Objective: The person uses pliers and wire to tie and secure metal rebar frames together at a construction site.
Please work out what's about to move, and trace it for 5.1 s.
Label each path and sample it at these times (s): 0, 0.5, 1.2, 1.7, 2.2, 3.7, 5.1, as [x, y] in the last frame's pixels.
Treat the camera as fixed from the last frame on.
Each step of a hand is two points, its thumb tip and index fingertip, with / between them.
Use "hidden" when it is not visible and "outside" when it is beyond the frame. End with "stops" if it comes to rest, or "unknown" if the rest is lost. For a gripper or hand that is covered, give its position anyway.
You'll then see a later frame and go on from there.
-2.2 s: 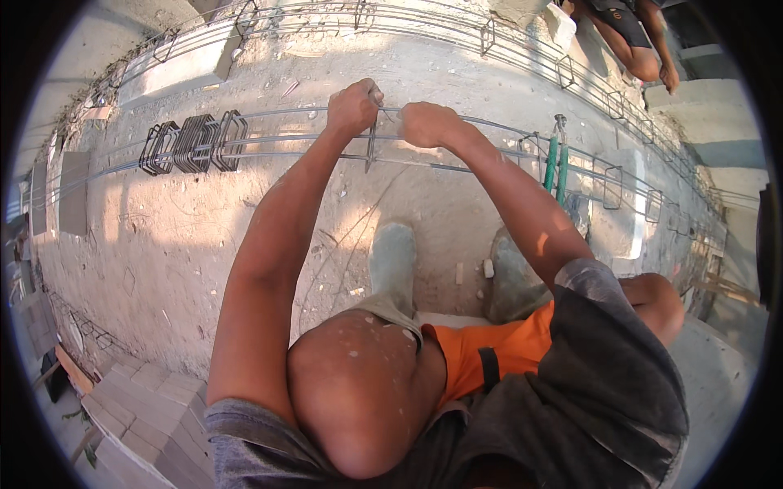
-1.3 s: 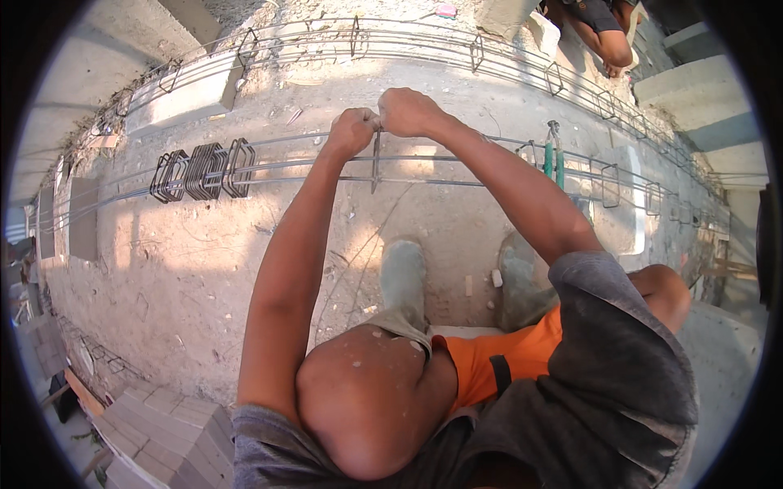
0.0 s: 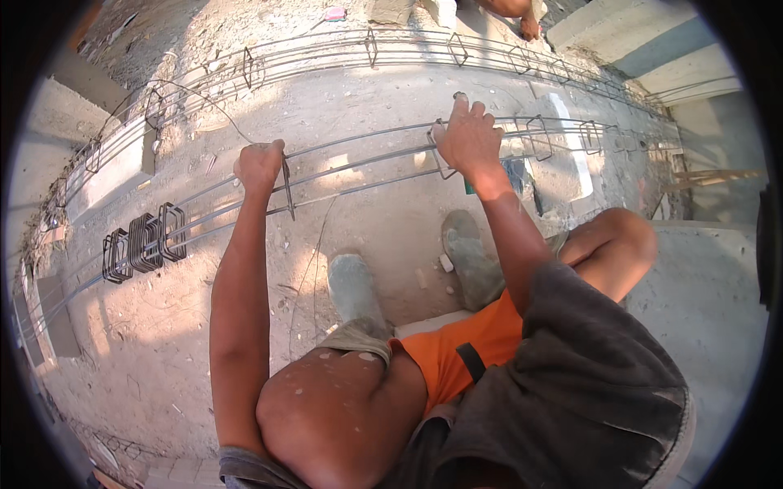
green-handled pliers: [467, 149] [469, 126] [317, 97] [297, 104] [293, 110] [292, 101] [280, 107]
thin bent tie wire: [202, 98] [229, 107] [233, 104] [241, 114] [179, 149] [359, 110] [356, 120]
left hand: [279, 144]/[273, 159] [296, 153]/[282, 168] [296, 153]/[277, 144] [297, 156]/[278, 147] [302, 163]/[284, 153] [322, 69]/[290, 52] [302, 64]/[290, 61]
right hand: [437, 130]/[458, 106] [485, 150]/[493, 133] [348, 72]/[336, 77] [336, 66]/[307, 79] [320, 71]/[311, 64] [356, 50]/[354, 43] [314, 43]/[303, 39]

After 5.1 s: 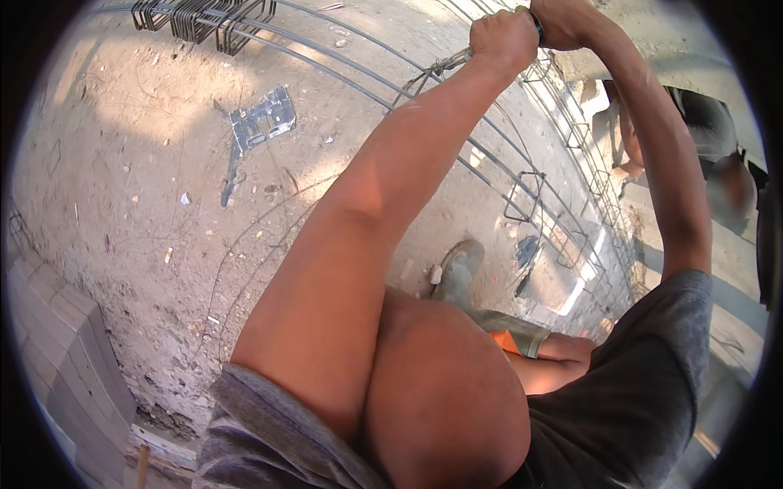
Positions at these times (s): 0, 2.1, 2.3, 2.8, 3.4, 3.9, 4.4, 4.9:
green-handled pliers: [489, 46] [488, 56] [494, 61] [497, 65] [494, 59] [504, 66] [544, 63] [636, 152]
thin bent tie wire: [504, 116] hidden hidden hidden hidden hidden hidden [494, 78]
left hand: [523, 39]/[516, 26] [543, 45]/[536, 32] [542, 54]/[543, 44] [548, 65]/[552, 35] [537, 53]/[533, 6] [541, 60]/[538, 32] [554, 74]/[565, 45] [643, 171]/[596, 140]
right hand: [552, 43]/[546, 29] [558, 49]/[562, 40] [562, 56]/[566, 49] [561, 88]/[568, 86] [554, 48]/[562, 40] [567, 80]/[574, 77] [590, 84]/[593, 77] [634, 212]/[633, 200]

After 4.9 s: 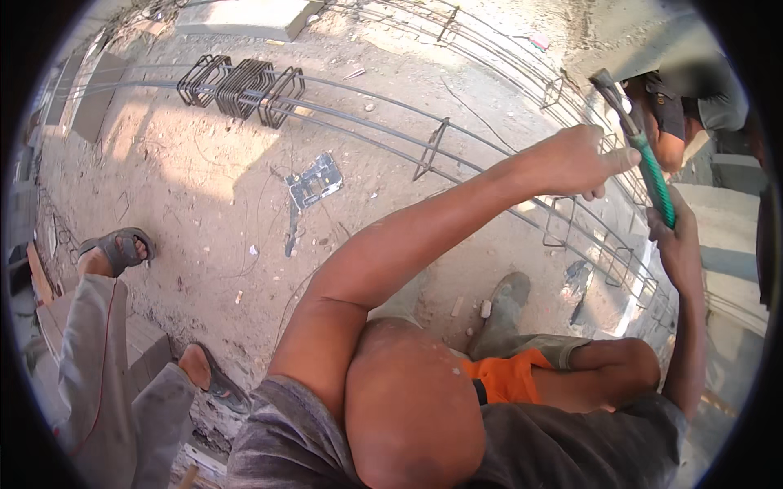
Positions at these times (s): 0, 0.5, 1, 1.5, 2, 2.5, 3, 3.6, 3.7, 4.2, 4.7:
green-handled pliers: [641, 147] [659, 247] [605, 213] [659, 168] [681, 155] [696, 157] [675, 183] [725, 267] [722, 270] [713, 268] [707, 280]
thin bent tie wire: [483, 120] [429, 83] [592, 115] [606, 103] [614, 22] hidden hidden [664, 351] [664, 350] [644, 350] [626, 350]
bunch of long tie wire strands: [294, 287] [294, 287] [294, 287] [294, 287] [294, 287] [294, 287] [294, 287] [294, 287] [294, 287] [153, 310] [172, 291]
left hand: [639, 167]/[596, 149] [576, 99]/[562, 94] [561, 71]/[533, 79] [575, 145]/[554, 168] [595, 81]/[598, 116] [688, 216]/[677, 214] [553, 172]/[522, 110] [282, 264]/[245, 238] [273, 263]/[250, 250] [139, 289]/[162, 296] [174, 283]/[176, 296]
right hand: [652, 211]/[650, 199] [643, 284]/[642, 277] [652, 241]/[653, 229] [642, 244]/[640, 206] [659, 194]/[664, 180] [679, 228]/[677, 193] [667, 246]/[673, 222] [708, 317]/[708, 296] [704, 315]/[704, 298] [697, 308]/[696, 284] [692, 324]/[691, 297]

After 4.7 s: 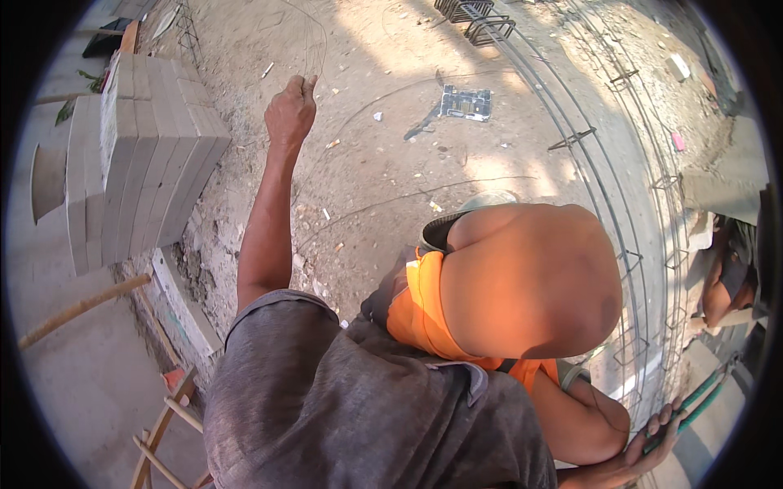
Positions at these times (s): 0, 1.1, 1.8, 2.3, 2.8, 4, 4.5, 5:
green-handled pliers: [697, 397] [695, 398] [695, 401] [695, 403] [688, 392] [699, 379] [706, 314] [663, 344]
bunch of long tie wire strands: [311, 79] [360, 110] [368, 169] [381, 200] [348, 175] [553, 198] [572, 173] [471, 178]
left hand: [314, 79]/[300, 92] [354, 111]/[355, 110] [367, 179]/[365, 173] [381, 208]/[374, 199] [355, 170]/[353, 177] [581, 206]/[571, 186] [611, 168]/[597, 152] [514, 174]/[483, 181]
right hand: [667, 427]/[677, 406] [650, 432]/[658, 410] [674, 423]/[675, 410] [670, 425]/[673, 412] [646, 425]/[662, 407] [661, 405]/[669, 388] [678, 333]/[683, 332] [638, 384]/[643, 377]

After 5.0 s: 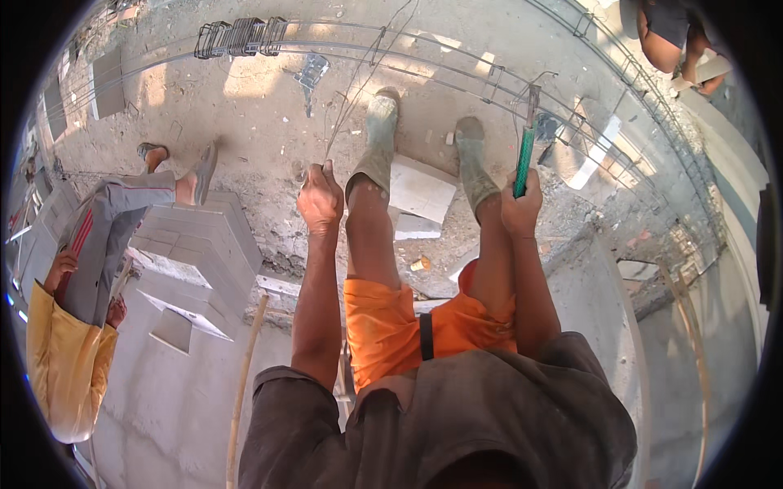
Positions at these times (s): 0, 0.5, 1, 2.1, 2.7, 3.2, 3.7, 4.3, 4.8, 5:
green-handled pliers: [526, 147] [618, 219] [593, 229] [576, 219] [475, 279] [413, 230] [325, 184] [275, 91] [307, 38] [299, 24]
thin bent tie wire: hidden hidden hidden hidden hidden hidden hidden hidden [318, 73] [299, 69]
bunch of long tie wire strands: [327, 161] [325, 380] [394, 384] [380, 383] [207, 328] [131, 306] [87, 243] [128, 200] [153, 116] [166, 122]
left hand: [328, 164]/[323, 175] [337, 382]/[345, 381] [400, 387]/[408, 388] [390, 385]/[391, 387] [215, 319]/[231, 324] [142, 296]/[158, 300] [100, 234]/[111, 236] [124, 201]/[133, 203] [156, 113]/[160, 119] [167, 110]/[170, 117]
right hand: [512, 186]/[513, 180] [604, 255]/[605, 245] [595, 260]/[597, 254] [576, 253]/[577, 244] [469, 314]/[472, 306] [410, 273]/[412, 264] [324, 241]/[326, 232] [277, 131]/[274, 115] [324, 63]/[334, 50] [308, 61]/[317, 47]

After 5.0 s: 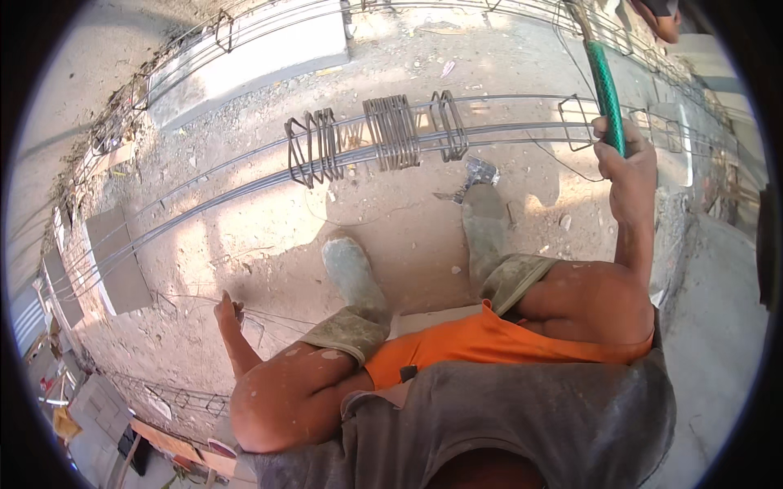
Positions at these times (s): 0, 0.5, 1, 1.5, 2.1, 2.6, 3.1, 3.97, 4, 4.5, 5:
green-handled pliers: [602, 79] [654, 201] [537, 215] stops
thin bent tie wire: [565, 165] [644, 177] hidden hidden hidden hidden hidden hidden hidden hidden hidden
bunch of long tie wire strands: [235, 308] [231, 278] stops
small bunch of steel stirrups: [301, 152] [301, 152] [301, 152] [301, 152] [318, 148] [190, 198] [195, 186] stops
small bunch of steel stirrups: [324, 145] [324, 145] [324, 145] [324, 145] [324, 145] [324, 145] [349, 149] [220, 176] stops
thick bunch of steel stirrups: [391, 132] [391, 132] [391, 132] [391, 132] [391, 132] [391, 132] [391, 132] [413, 142] [415, 141] [303, 157] [249, 169]
left hand: [223, 288]/[231, 299] [251, 229]/[243, 251] [432, 163]/[414, 73] [432, 132]/[402, 76] [314, 129]/[306, 112] [182, 180]/[171, 170] [373, 168]/[354, 104] [442, 161]/[430, 91] [443, 162]/[432, 95] [306, 188]/[296, 120] [400, 162]/[389, 114]
right hand: [597, 146]/[595, 124] [630, 243]/[637, 228] [530, 248]/[538, 237] [524, 249]/[533, 239] [543, 152]/[538, 130] [506, 135]/[494, 91] [506, 138]/[492, 90] [516, 140]/[511, 94] [517, 141]/[513, 94] [510, 145]/[506, 98] [481, 149]/[466, 86]

